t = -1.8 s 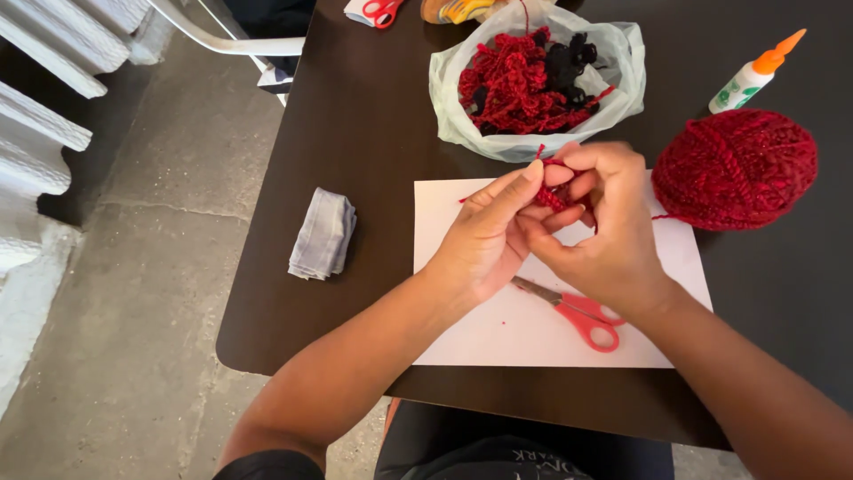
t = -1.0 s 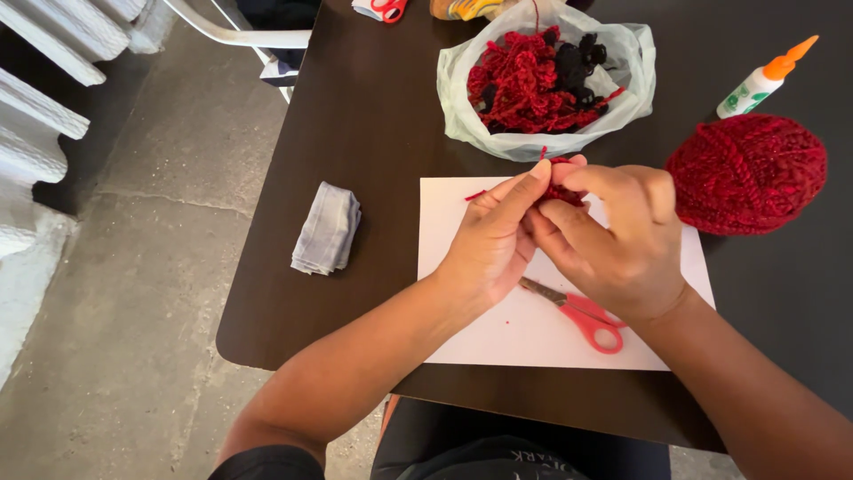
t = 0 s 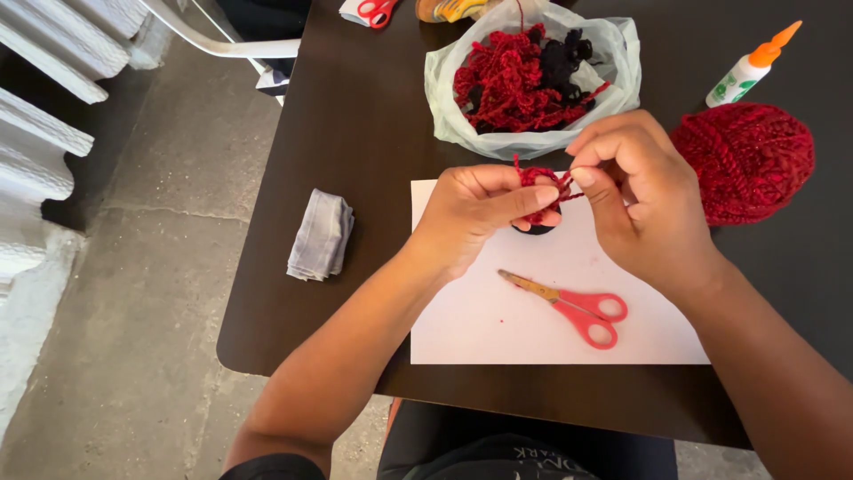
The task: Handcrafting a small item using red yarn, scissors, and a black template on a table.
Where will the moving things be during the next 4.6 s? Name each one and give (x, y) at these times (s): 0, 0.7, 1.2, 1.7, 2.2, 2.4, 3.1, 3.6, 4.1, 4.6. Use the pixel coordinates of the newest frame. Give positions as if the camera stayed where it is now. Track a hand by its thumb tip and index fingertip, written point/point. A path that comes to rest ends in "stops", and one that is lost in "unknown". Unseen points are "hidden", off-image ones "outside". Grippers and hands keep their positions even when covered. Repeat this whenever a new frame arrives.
small red yarn bundle: (540, 195) (524, 190) (529, 182) (536, 191) (539, 199) (541, 205) (530, 208) (529, 205) (518, 187) (520, 194)
left hand: (552, 191)/(553, 190) (515, 182)/(538, 184) (534, 176)/(537, 180) (544, 187)/(545, 193) (543, 198)/(550, 197) (552, 208)/(560, 207) (536, 208)/(539, 215) (532, 204)/(535, 212) (524, 181)/(528, 190) (523, 188)/(522, 199)
right hand: (583, 164)/(583, 168) (543, 201)/(552, 215) (589, 157)/(586, 184) (565, 184)/(568, 179) (567, 183)/(554, 183) (562, 185)/(558, 196) (577, 230)/(551, 170) (571, 193)/(580, 196) (638, 173)/(645, 163) (598, 336)/(603, 311)

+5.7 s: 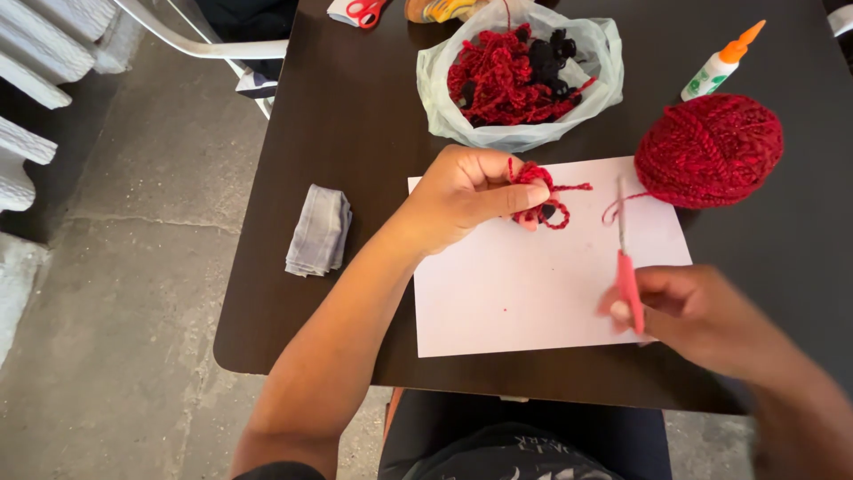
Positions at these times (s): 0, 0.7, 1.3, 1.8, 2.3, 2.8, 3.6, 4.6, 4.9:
small red yarn bundle: (536, 192) (550, 190) (551, 186) (547, 183) (543, 179) (544, 182) (557, 188) stops
red-handled scissors with tarnished blades: (625, 267) (638, 284) stops
left hand: (543, 195)/(547, 199) (560, 194)/(554, 209) (568, 196)/(568, 197) (562, 190)/(548, 201) (557, 183)/(545, 197) (555, 186)/(548, 195) (568, 196)/(572, 198) (565, 188)/(572, 192) (555, 177)/(560, 194)
right hand: (616, 311)/(602, 310) (577, 218)/(612, 219) (622, 183)/(602, 195) (595, 188)/(574, 187) (595, 189)/(580, 192) (585, 193)/(585, 198) (592, 193)/(591, 200) (596, 188)/(595, 190) (637, 172)/(632, 193)

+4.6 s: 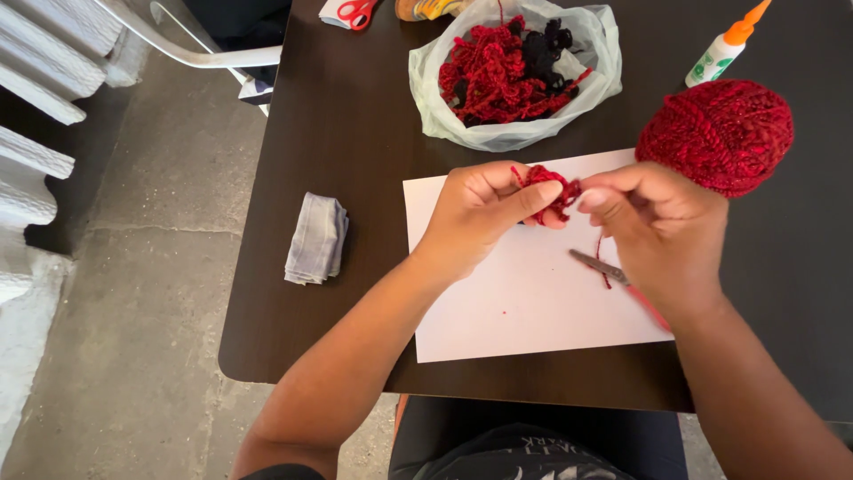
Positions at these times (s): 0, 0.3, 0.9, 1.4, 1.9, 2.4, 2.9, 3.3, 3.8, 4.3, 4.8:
small red yarn bundle: (549, 189) (545, 192) (564, 206) (559, 211) (567, 202) (570, 175) (548, 174) (557, 168) (575, 206) (589, 218) (567, 193)
left hand: (553, 189)/(561, 192) (542, 178)/(549, 195) (552, 209)/(563, 211) (544, 220)/(529, 185) (545, 215)/(525, 181) (582, 212)/(573, 182) (545, 189)/(546, 169) (531, 187)/(541, 154) (541, 220)/(540, 217) (546, 227)/(545, 234) (541, 197)/(534, 203)
right hand: (587, 187)/(587, 189) (630, 169)/(626, 191) (643, 161)/(613, 163) (612, 191)/(556, 186) (577, 232)/(566, 216) (566, 210)/(578, 191) (567, 196)/(566, 231) (578, 200)/(565, 230) (583, 223)/(573, 169) (574, 225)/(574, 219) (551, 230)/(561, 203)

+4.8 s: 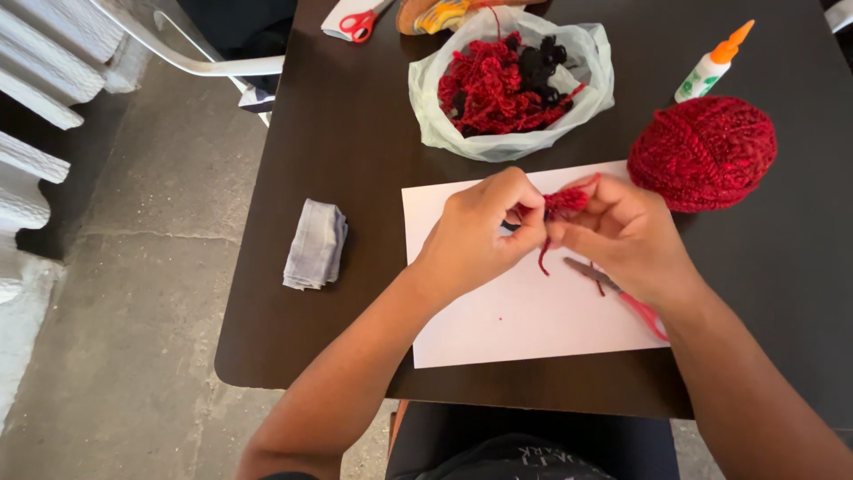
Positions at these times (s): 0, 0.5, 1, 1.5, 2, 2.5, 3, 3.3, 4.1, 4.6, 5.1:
small red yarn bundle: (564, 203) (563, 186) (549, 184) (539, 189) (537, 186) (543, 187) (547, 189) (547, 190) (552, 191) (557, 192) (557, 198)
left hand: (538, 206)/(532, 211) (545, 206)/(538, 205) (533, 202)/(531, 166) (543, 202)/(538, 191) (530, 202)/(520, 155) (536, 199)/(534, 190) (543, 203)/(552, 197) (539, 194)/(549, 184) stops
right hand: (548, 239)/(557, 212) (551, 225)/(552, 192) (551, 207)/(546, 212) (558, 204)/(550, 226) (561, 211)/(553, 239) (556, 198)/(556, 209) (569, 196)/(576, 183) (549, 211)/(552, 207) (550, 213)/(544, 208) (556, 207)/(557, 206) (559, 211)/(562, 209)

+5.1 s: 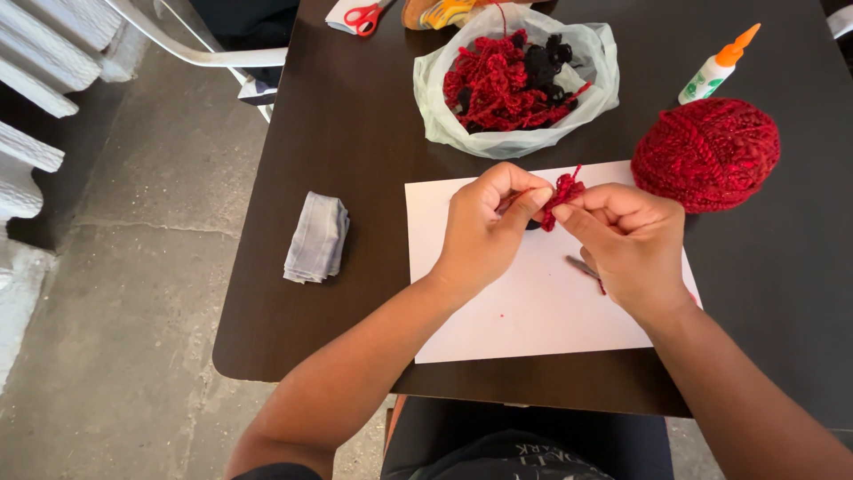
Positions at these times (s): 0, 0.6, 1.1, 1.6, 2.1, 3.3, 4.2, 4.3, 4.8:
small red yarn bundle: (561, 197) (561, 198) (552, 210) (558, 212) (560, 233) (533, 228) (539, 212) (538, 208) (540, 218)
left hand: (544, 189)/(551, 190) (542, 210)/(544, 185) (543, 207)/(542, 220) (553, 212)/(553, 219) (546, 226)/(561, 227) (501, 236)/(509, 239) (522, 206)/(524, 216) (517, 206)/(519, 212) (533, 202)/(541, 213)
right hand: (562, 211)/(565, 209) (553, 218)/(556, 213) (553, 228)/(553, 226) (564, 222)/(567, 231) (578, 210)/(578, 216) (527, 251)/(518, 256) (544, 218)/(539, 221) stops

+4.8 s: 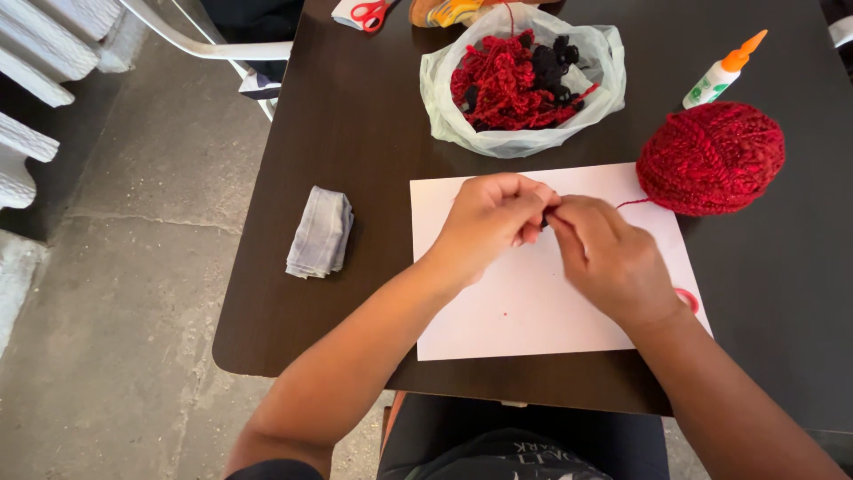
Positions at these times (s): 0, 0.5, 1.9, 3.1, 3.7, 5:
small red yarn bundle: (548, 213) (574, 220) (571, 193) (569, 200) (572, 193) (567, 186)
left hand: (542, 198)/(550, 209) (563, 216)/(564, 211) (563, 204)/(567, 203) (561, 198)/(567, 193) (560, 200)/(570, 196) (554, 191)/(558, 194)
right hand: (550, 214)/(552, 216) (577, 188)/(570, 191) (569, 208)/(593, 205) (583, 202)/(578, 181) (593, 221)/(584, 220) (580, 209)/(584, 166)

